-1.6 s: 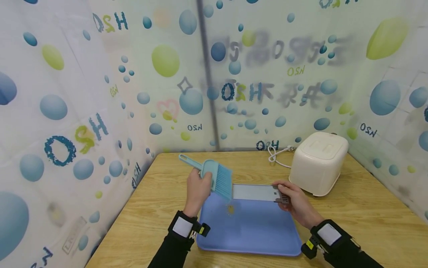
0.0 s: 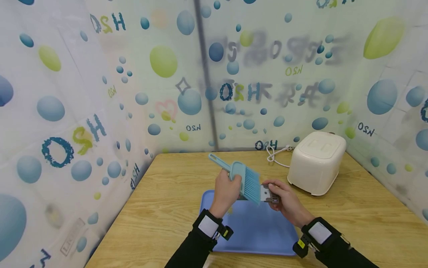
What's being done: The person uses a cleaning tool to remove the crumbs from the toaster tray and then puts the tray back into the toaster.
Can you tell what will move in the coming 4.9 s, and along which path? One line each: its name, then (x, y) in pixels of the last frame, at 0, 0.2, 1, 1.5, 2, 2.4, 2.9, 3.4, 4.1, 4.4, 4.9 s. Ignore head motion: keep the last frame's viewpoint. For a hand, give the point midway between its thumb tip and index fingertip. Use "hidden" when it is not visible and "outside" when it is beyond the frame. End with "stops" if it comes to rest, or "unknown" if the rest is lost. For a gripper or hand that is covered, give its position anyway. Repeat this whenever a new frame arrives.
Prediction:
light blue hand brush: (241, 175) (241, 175) (236, 176) (232, 177) (227, 177) (223, 178) (218, 178) (214, 178) (210, 179) (210, 179) (208, 176)
metal toaster crumb tray: (263, 194) (263, 193) (259, 194) stops
left hand: (244, 174) (243, 175) (238, 176) (234, 177) (229, 177) (224, 178) (219, 177) (215, 177) (211, 178) stops

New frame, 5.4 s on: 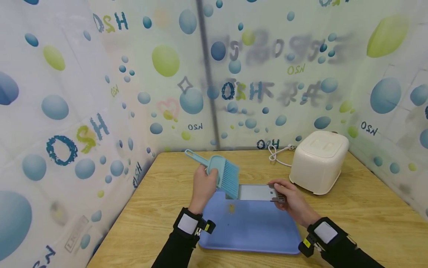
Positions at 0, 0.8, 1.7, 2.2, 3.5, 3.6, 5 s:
light blue hand brush: (219, 167) (244, 169) (247, 173) (243, 174) (234, 175) (234, 175) (223, 176)
metal toaster crumb tray: (255, 192) (265, 193) (268, 193) (265, 193) (257, 193) stops
left hand: (221, 167) (246, 168) (249, 174) (246, 175) (236, 176) (236, 176) (225, 176)

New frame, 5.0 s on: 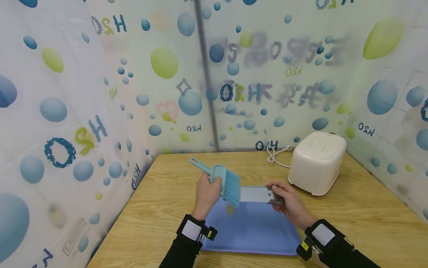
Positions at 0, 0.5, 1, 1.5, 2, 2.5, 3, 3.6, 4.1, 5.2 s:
light blue hand brush: (222, 177) (218, 178) (214, 177) (214, 178) (212, 174) (221, 168) (236, 169) (245, 172) (244, 174) (238, 176)
metal toaster crumb tray: (253, 194) (254, 194) (256, 194) (258, 194) (259, 192) (253, 192) (258, 193) (265, 195) (264, 194) (260, 193)
left hand: (224, 177) (220, 177) (216, 177) (215, 178) (214, 174) (223, 168) (239, 170) (248, 173) (247, 175) (242, 176)

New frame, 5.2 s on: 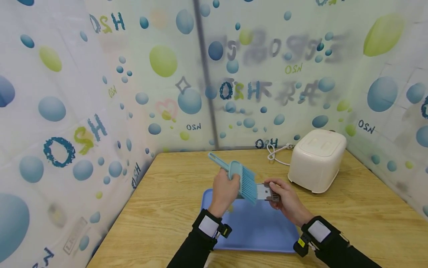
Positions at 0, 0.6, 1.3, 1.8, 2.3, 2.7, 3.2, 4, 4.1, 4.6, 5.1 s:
light blue hand brush: (238, 174) (234, 173) (225, 174) (223, 173) (219, 174) (218, 174) (216, 175) (214, 175) stops
left hand: (242, 174) (236, 174) (228, 173) (225, 174) (222, 174) (220, 174) (218, 174) (217, 175) stops
right hand: (272, 182) (274, 181) (274, 181) (276, 181) (277, 181) (278, 181) (279, 181) stops

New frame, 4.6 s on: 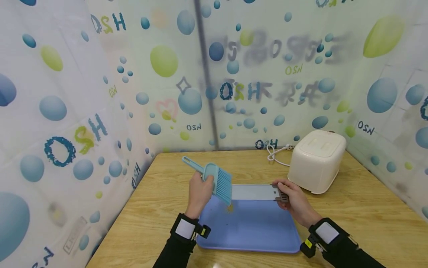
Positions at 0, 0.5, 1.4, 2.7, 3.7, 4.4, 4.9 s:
light blue hand brush: (214, 175) (212, 173) (233, 169) (242, 173) (235, 174) (226, 175) (221, 175)
left hand: (216, 174) (214, 173) (236, 171) (245, 174) (238, 174) (229, 174) (224, 175)
right hand: (281, 182) (283, 181) (273, 182) (271, 182) (274, 182) (276, 181) (279, 181)

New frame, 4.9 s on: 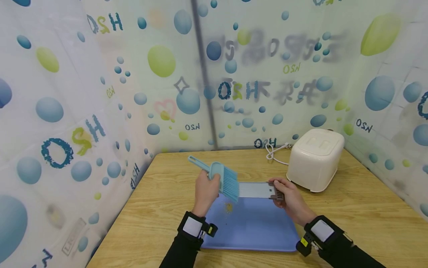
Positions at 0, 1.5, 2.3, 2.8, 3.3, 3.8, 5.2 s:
light blue hand brush: (220, 174) (211, 171) (240, 166) (247, 169) (246, 171) (242, 173) (227, 173)
metal toaster crumb tray: (254, 190) (257, 191) (260, 190) (267, 192) (266, 191) (263, 191) (253, 191)
left hand: (222, 174) (213, 172) (243, 164) (251, 169) (249, 171) (244, 172) (229, 174)

